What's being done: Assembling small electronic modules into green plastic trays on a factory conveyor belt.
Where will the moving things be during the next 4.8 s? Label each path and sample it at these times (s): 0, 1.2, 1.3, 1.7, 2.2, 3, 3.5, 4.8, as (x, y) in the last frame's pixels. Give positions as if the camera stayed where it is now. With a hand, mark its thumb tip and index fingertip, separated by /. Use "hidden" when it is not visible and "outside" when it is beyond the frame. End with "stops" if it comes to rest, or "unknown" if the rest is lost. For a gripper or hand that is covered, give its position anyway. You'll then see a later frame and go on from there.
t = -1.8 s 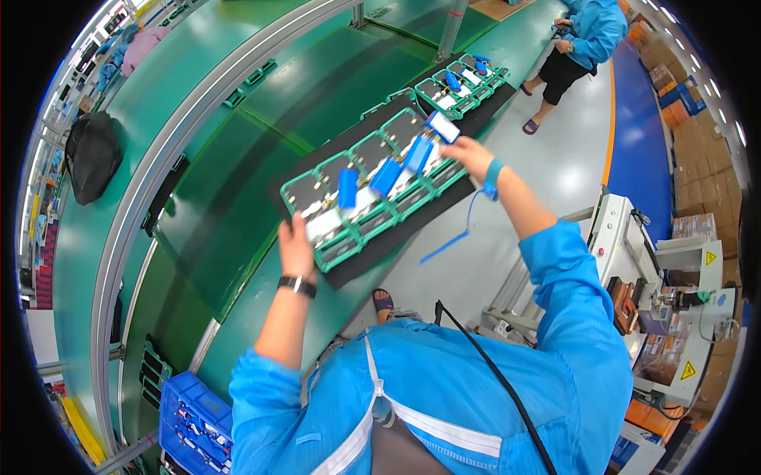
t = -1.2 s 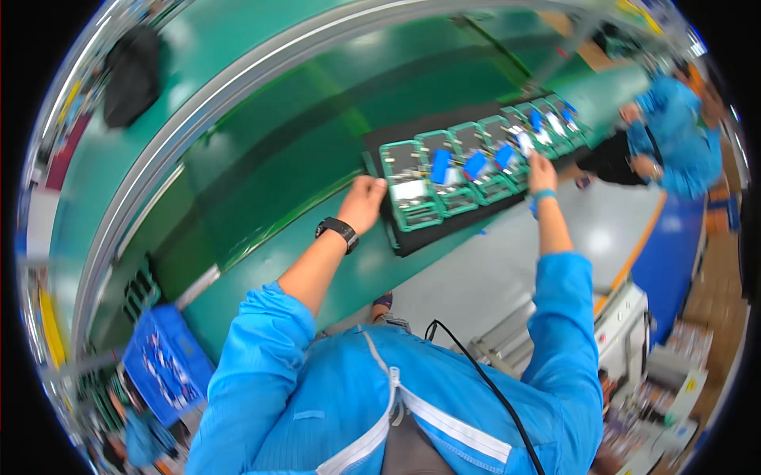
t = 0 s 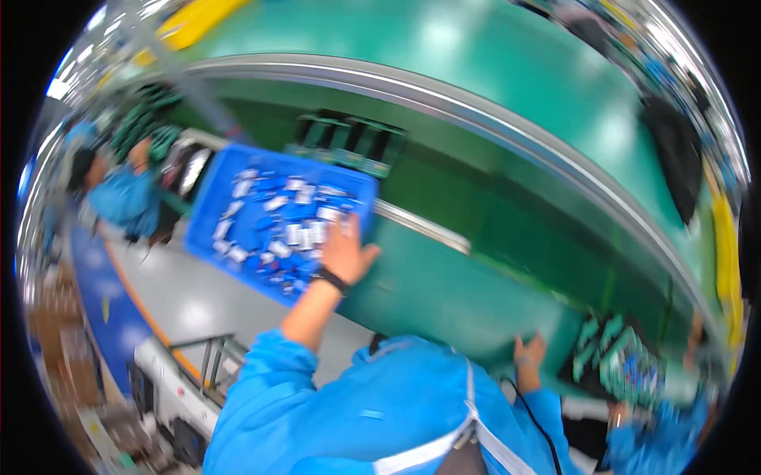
left hand: (372, 245)/(356, 217) (368, 246)/(355, 223) (367, 246)/(353, 223) (361, 249)/(348, 223) (359, 247)/(347, 220) (358, 246)/(346, 220) (365, 249)/(355, 222) (461, 430)/(454, 413)
right hand: (514, 338)/(539, 331) (504, 356)/(545, 334) (503, 355)/(544, 335) unknown

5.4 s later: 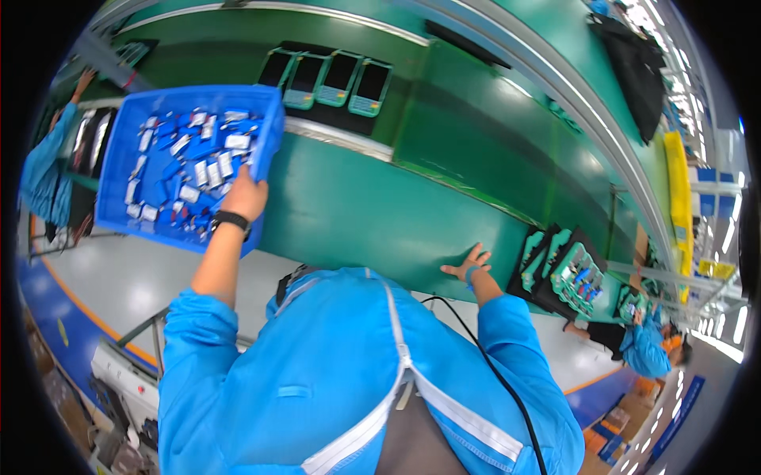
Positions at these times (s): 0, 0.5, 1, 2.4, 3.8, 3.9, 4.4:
black tray of four green housings: hidden (468, 78) (468, 78) (447, 213) (450, 222) stops
blue battery pack: hidden hidden hidden hidden (488, 259) (501, 266) (513, 248)
left hand: (259, 182)/(244, 169) (257, 187)/(245, 173) (265, 187)/(252, 178) (240, 257)/(232, 246) (423, 241)/(421, 239) (447, 250)/(443, 248) (316, 163)/(310, 151)
right hand: (441, 269)/(482, 245) (441, 267)/(479, 242) (505, 191)/(512, 193) (480, 256)/(491, 243) (434, 246)/(432, 241) (452, 253)/(449, 255) (498, 229)/(495, 230)

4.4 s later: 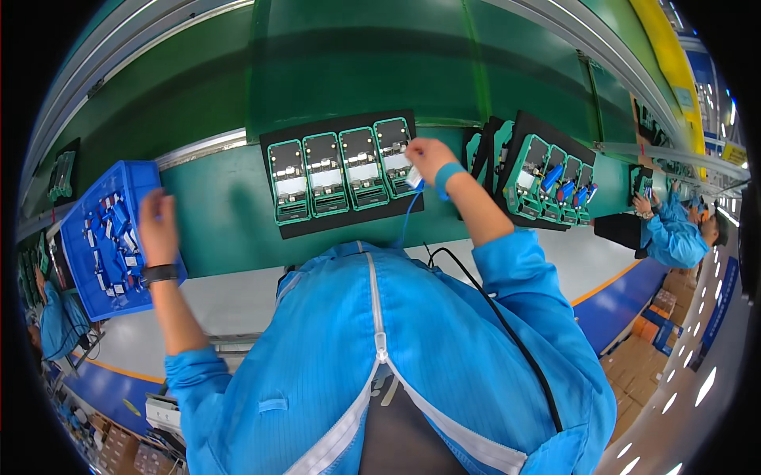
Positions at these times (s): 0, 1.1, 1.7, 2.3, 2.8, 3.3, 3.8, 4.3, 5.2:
blue battery pack: (415, 177) (422, 173) (420, 165) (389, 171) stops
blue battery pack: hidden hidden hidden (328, 205) (401, 182) (400, 180) (399, 178) (406, 178) hidden
left hand: (167, 202)/(161, 193) (141, 257)/(138, 258) (117, 273)/(119, 272) (325, 186)/(320, 197) (143, 207)/(143, 205) (147, 265)/(142, 259) (138, 273)/(138, 272) (116, 274)/(116, 275) (156, 246)/(160, 247)
right hand: (406, 153)/(406, 154) (418, 149)/(421, 151) (410, 153)/(427, 154) (329, 198)/(333, 195) (385, 160)/(389, 165) (383, 156)/(389, 158) stops

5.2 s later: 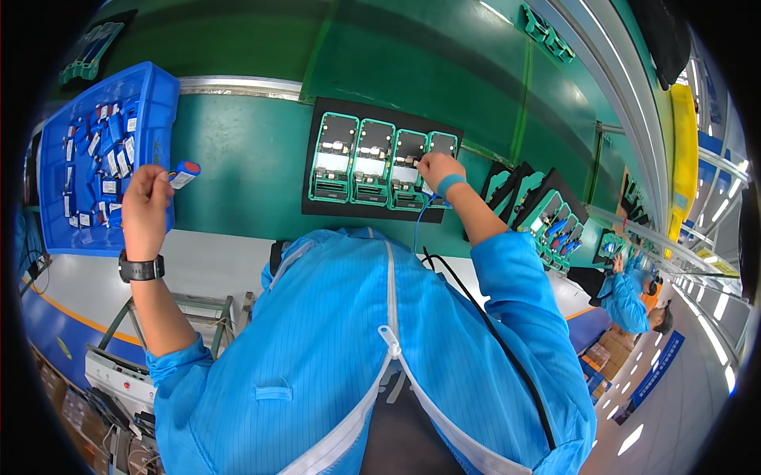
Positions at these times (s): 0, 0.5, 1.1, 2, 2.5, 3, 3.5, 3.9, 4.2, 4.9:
blue battery pack: (183, 175) (242, 163) hidden hidden (400, 169) (411, 153) stops
blue battery pack: hidden hidden hidden hidden hidden hidden (338, 191) (361, 170) stops
left hand: (162, 174)/(166, 178) (226, 182)/(226, 183) (382, 166)/(375, 163) (136, 182)/(132, 174) (143, 182)/(135, 182) (120, 178)/(118, 177) (324, 178)/(320, 169) (301, 178)/(298, 171) (294, 181)/(292, 178) (294, 181)/(292, 177)

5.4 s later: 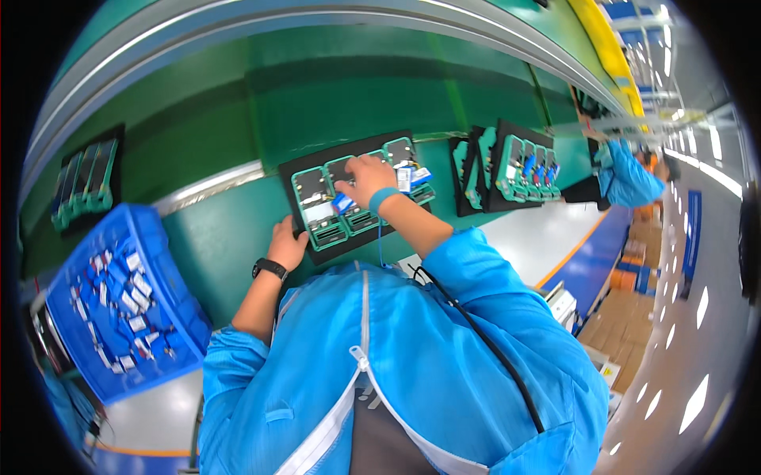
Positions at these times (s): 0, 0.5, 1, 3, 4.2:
black tray of four green housings: (527, 167) (527, 167) (527, 167) (507, 168) (524, 175)
black tray of four green housings: (357, 194) (375, 185) (375, 185) (375, 185) (299, 186)
left hand: (306, 234)/(293, 217) (342, 213)/(340, 196) (452, 180)/(432, 185) (448, 175)/(432, 171) (237, 202)/(235, 206)
right hand: (346, 182)/(357, 170) (437, 212)/(434, 217) (510, 220)/(506, 220) (515, 202)/(513, 199) (353, 191)/(350, 187)

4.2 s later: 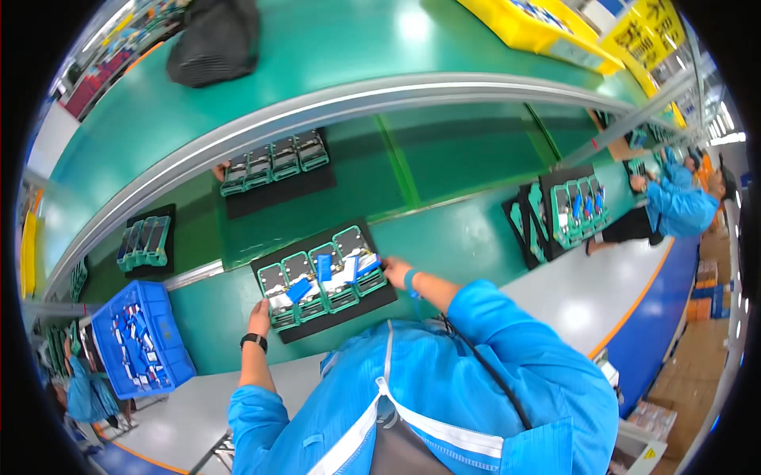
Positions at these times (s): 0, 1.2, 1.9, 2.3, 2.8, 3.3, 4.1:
black tray of four green housings: (323, 280) (403, 274) stops
black tray of four green housings: (276, 170) (241, 211) (270, 244) (269, 306) (268, 324) stops
left hand: (267, 300)/(268, 303) (204, 255)/(197, 253) (236, 285)/(225, 282) (251, 352)/(241, 351) (171, 365)/(169, 362) (165, 344)/(165, 343) (252, 351)/(254, 357)
right hand: (382, 276)/(379, 272) (421, 352)/(422, 353) (413, 361)/(414, 363) (407, 344)/(409, 345) (386, 340)/(390, 339) (364, 354)/(368, 354) (258, 360)/(261, 360)

